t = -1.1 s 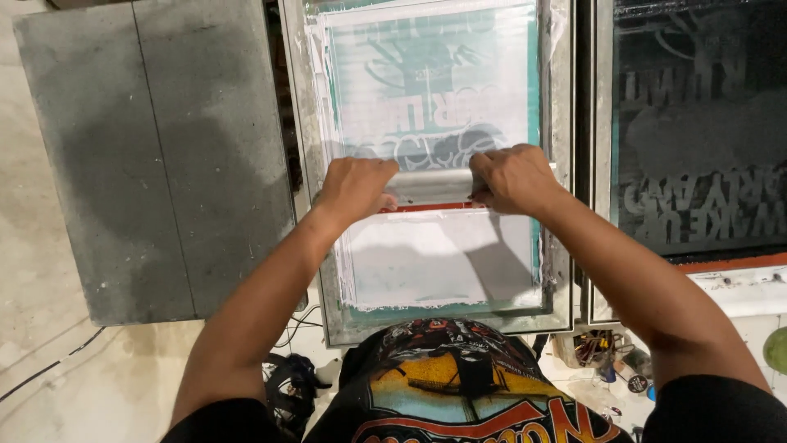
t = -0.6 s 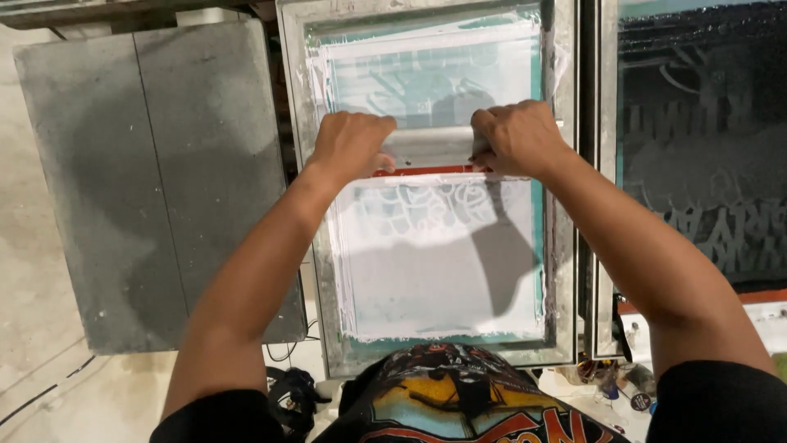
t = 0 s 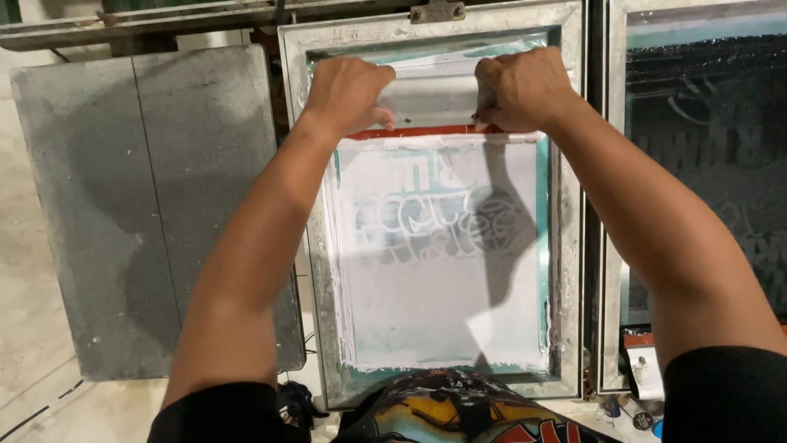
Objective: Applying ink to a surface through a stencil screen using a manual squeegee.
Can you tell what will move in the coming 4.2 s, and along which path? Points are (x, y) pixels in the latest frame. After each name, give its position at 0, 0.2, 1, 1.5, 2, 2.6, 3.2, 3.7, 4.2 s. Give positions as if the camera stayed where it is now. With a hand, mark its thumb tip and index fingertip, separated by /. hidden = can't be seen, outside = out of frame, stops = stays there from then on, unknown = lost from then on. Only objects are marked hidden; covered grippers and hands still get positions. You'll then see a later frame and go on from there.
aluminum squeegee with red blade and white ink: (438, 103) (436, 81) (445, 117) (444, 166) (445, 121) (443, 171) (445, 248) (448, 341) (449, 386)
left hand: (395, 125)/(368, 100) (396, 106)/(366, 76) (376, 126)/(377, 126) (380, 162)/(389, 153) (378, 114)/(379, 128) (381, 172)/(391, 155) (385, 253)/(395, 232) (391, 346)/(402, 326) (389, 388)/(394, 381)
right hand: (471, 120)/(494, 90) (477, 95)/(494, 57) (488, 121)/(487, 114) (488, 166)/(483, 163) (485, 114)/(486, 115) (483, 166)/(479, 165) (483, 247)/(480, 246) (483, 339)/(484, 336) (499, 396)/(504, 394)

